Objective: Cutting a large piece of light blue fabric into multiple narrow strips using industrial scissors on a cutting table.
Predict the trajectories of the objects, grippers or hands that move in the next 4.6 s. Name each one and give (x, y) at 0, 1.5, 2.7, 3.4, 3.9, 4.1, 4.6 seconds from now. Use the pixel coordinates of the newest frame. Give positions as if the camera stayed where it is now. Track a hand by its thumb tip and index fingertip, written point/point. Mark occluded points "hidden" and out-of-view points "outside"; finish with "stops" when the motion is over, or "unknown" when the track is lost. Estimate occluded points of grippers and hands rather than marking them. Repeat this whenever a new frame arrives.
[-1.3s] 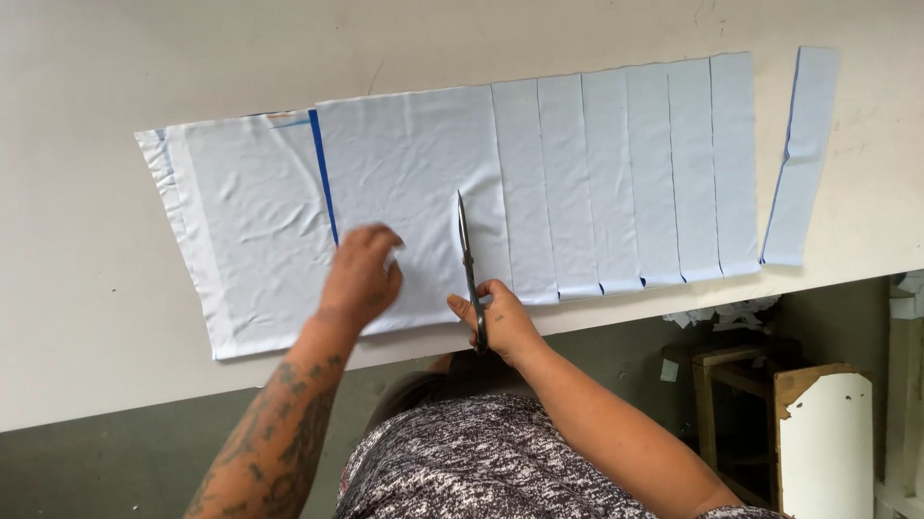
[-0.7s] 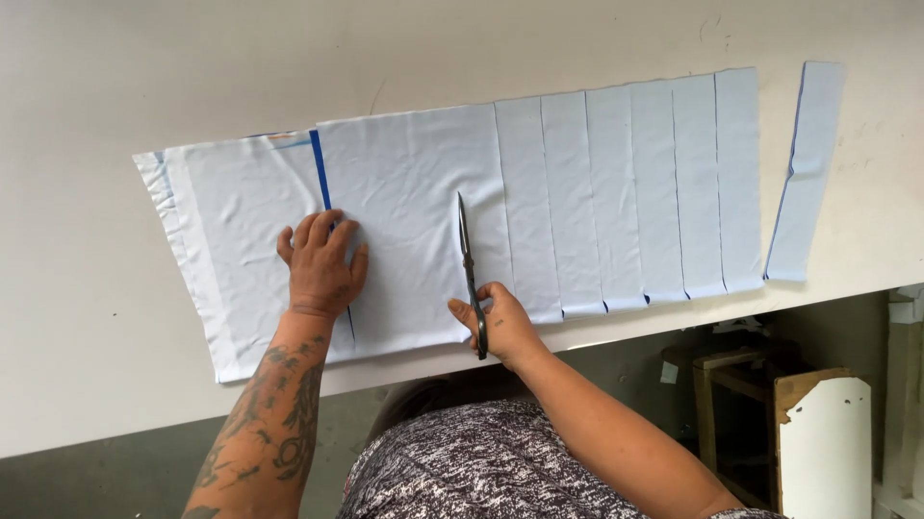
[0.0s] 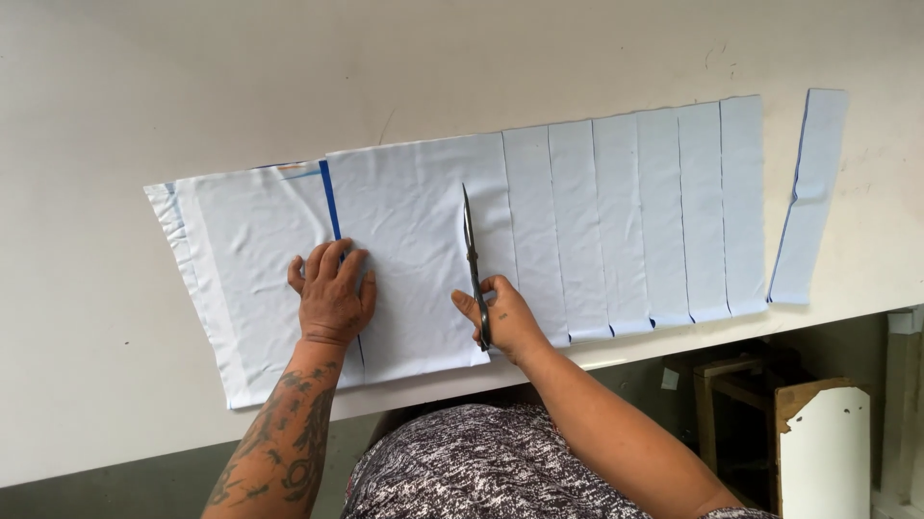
large black tailor's scissors: (474, 262) (466, 213) (478, 432) (454, 407) stops
left hand: (366, 276)/(362, 258) (362, 276)/(360, 261) (420, 381)/(430, 356) (420, 383)/(438, 354) stops
right hand: (448, 287)/(475, 294) (441, 238)/(468, 247) (462, 484)/(484, 457) (433, 453)/(460, 427) stops

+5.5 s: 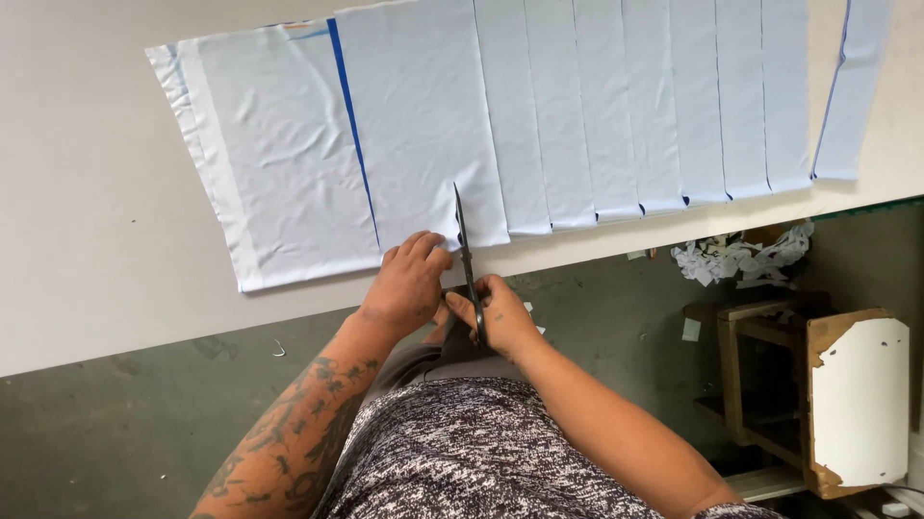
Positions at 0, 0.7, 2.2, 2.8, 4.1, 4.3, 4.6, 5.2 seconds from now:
large black tailor's scissors: (468, 259) (459, 225) (450, 173) (448, 146) (439, 97) (435, 82) (434, 72) (462, 181)
left hand: (432, 277)/(444, 268) (425, 281)/(434, 280) (390, 215)/(398, 201) (363, 148)/(353, 91) (372, 156)/(356, 97) (373, 157)/(356, 98) (373, 156)/(356, 98) (370, 130)/(356, 91)
right hand: (446, 292)/(470, 294) (433, 253)/(461, 262) (424, 199)/(457, 211) (421, 172)/(454, 187) (411, 121)/(443, 139) (406, 103)/(443, 127) (405, 96)/(441, 119) (434, 225)/(471, 216)

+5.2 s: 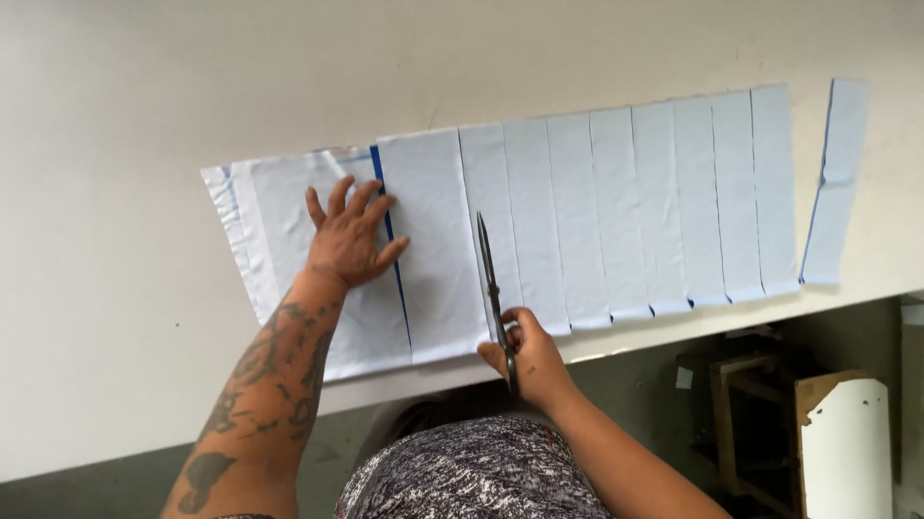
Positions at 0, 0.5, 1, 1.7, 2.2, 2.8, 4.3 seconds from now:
large black tailor's scissors: (494, 296) (514, 432) (459, 412) (455, 397) (458, 397) (452, 374) (445, 338)
left hand: (405, 240)/(392, 201) (405, 361)/(414, 331) (416, 375)/(433, 343) (414, 374)/(437, 344) (414, 375)/(439, 346) (409, 377)/(435, 352) (409, 385)/(422, 376)
right hand: (471, 343)/(499, 323) (500, 478)/(520, 450) (439, 457)/(464, 432) (433, 439)/(461, 419) (437, 437)/(459, 419) (428, 413)/(454, 401) (418, 367)/(443, 367)

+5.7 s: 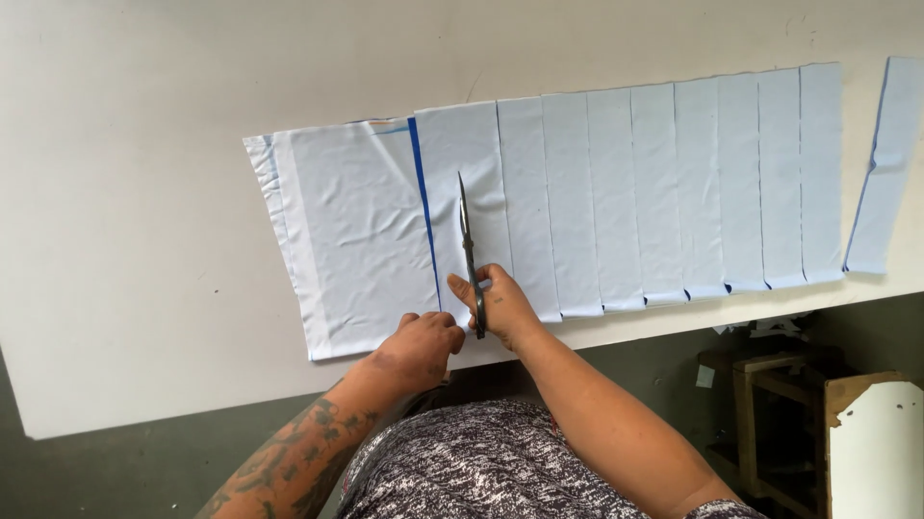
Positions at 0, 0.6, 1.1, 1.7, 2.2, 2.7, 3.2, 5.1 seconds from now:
large black tailor's scissors: (469, 249) (469, 232) (469, 221) (464, 201) (464, 186) (461, 177) (592, 270) hidden
left hand: (438, 356)/(456, 356) (432, 206)/(431, 140) (431, 205)/(430, 140) (431, 204)/(431, 137) (432, 205)/(430, 136) (434, 207)/(430, 143) (448, 332)/(448, 324) (393, 464)/(382, 451)
right hand: (445, 272)/(469, 284) (442, 255)/(471, 266) (441, 246)/(470, 256) (437, 224)/(466, 235) (436, 209)/(465, 222) (441, 199)/(466, 209) (556, 320)/(574, 294) unknown

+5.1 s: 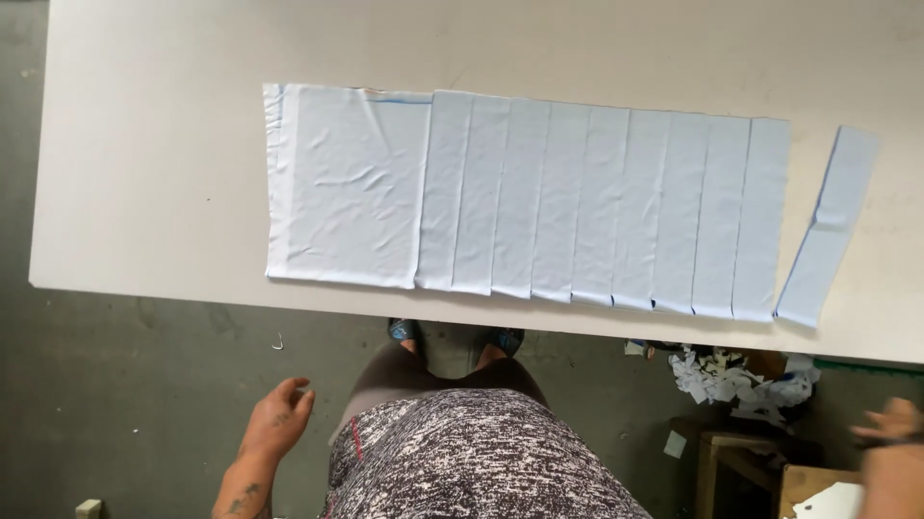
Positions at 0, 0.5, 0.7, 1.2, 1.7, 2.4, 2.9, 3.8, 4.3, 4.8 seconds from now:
large black tailor's scissors: hidden (457, 378) (409, 383) (375, 342) (371, 333) (371, 330) (371, 332) (373, 283) (371, 266) (373, 245)
left hand: (310, 393)/(306, 383) (306, 326)/(306, 300) (330, 322)/(335, 291) (349, 312)/(368, 282) (350, 310)/(372, 284) (349, 308)/(372, 285) (350, 309)/(373, 286) (345, 314)/(364, 295) (307, 215)/(309, 184) (307, 220)/(299, 180)

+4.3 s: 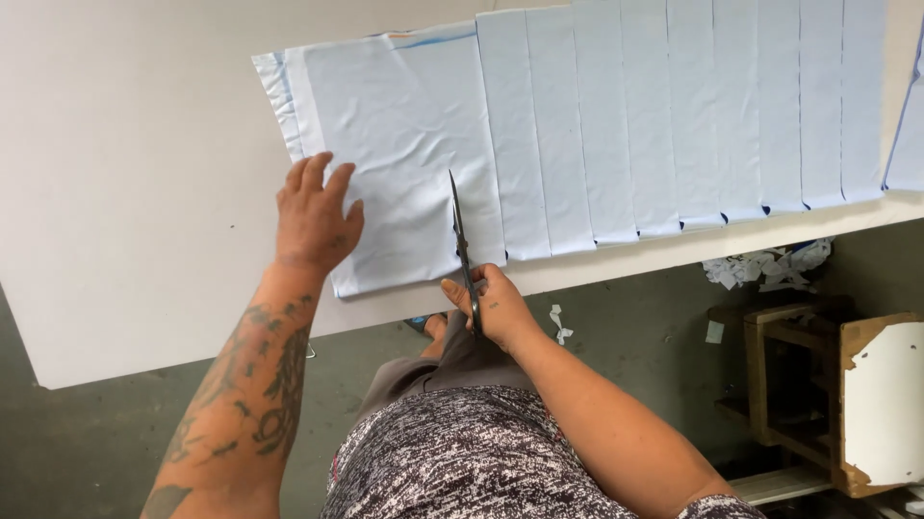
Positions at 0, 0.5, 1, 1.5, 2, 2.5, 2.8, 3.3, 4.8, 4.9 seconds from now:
large black tailor's scissors: (463, 248) (458, 223) (453, 194) (450, 167) (447, 144) (442, 123) (437, 102) (461, 138) (429, 317) (430, 316)
left hand: (356, 207)/(348, 170) (357, 214)/(333, 168) (358, 220)/(333, 171) (358, 223)/(333, 173) (358, 223)/(334, 175) (360, 224)/(336, 174) (364, 224)/(338, 174) (360, 221)/(334, 167) (359, 262)/(341, 212) (359, 262)/(341, 212)
right hand: (439, 278)/(465, 282) (432, 252)/(462, 259) (428, 221)/(458, 233) (424, 197)/(454, 209) (420, 171)/(451, 186) (414, 148)/(447, 165) (410, 124)/(445, 149) (434, 172)/(460, 181) (404, 357)/(436, 343) (405, 356)/(437, 342)

